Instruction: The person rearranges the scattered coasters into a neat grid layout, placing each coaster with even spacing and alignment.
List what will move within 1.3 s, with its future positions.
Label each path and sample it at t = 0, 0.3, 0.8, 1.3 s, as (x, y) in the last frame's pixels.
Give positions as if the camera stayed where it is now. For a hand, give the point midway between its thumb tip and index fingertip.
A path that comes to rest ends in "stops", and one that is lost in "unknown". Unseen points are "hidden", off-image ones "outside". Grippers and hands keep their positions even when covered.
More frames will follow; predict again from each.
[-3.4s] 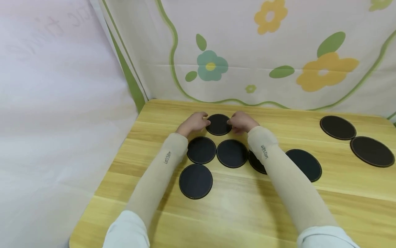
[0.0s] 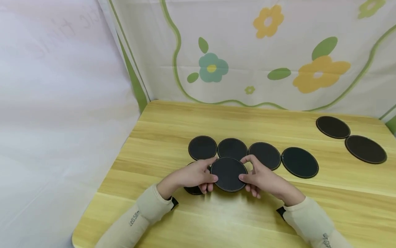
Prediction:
round black coaster: (228, 174) (232, 181) stops
left hand: (218, 168) (222, 177) (221, 174) (221, 178)
right hand: (240, 171) (243, 178) (246, 176) (242, 192)

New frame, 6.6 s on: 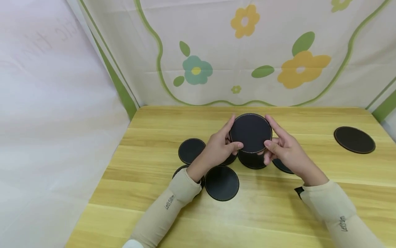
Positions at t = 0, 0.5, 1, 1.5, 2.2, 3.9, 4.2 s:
round black coaster: (251, 133) (250, 152) (258, 178) (260, 188) stops
round black coaster: (355, 140) (355, 140) (355, 140) (355, 140) (355, 140) (313, 127) (273, 121)
left hand: (241, 129) (242, 148) (248, 172) (250, 183) (257, 195) (255, 185) (255, 165)
right hand: (267, 129) (262, 149) (269, 173) (268, 185) (266, 187) (312, 135) (279, 130)

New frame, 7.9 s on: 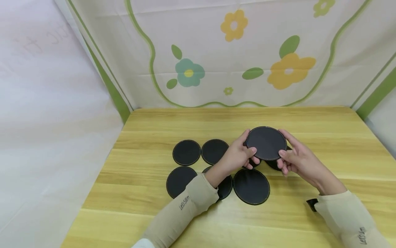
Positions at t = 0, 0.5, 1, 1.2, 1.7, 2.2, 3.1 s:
round black coaster: (266, 143) (279, 157) (289, 173) (294, 180) (297, 192) (293, 192) (290, 190)
left hand: (255, 138) (267, 152) (277, 167) (279, 174) (283, 190) (287, 189) (293, 194)
right hand: (282, 140) (295, 154) (305, 172) (309, 178) (310, 188) (304, 190) (306, 187)

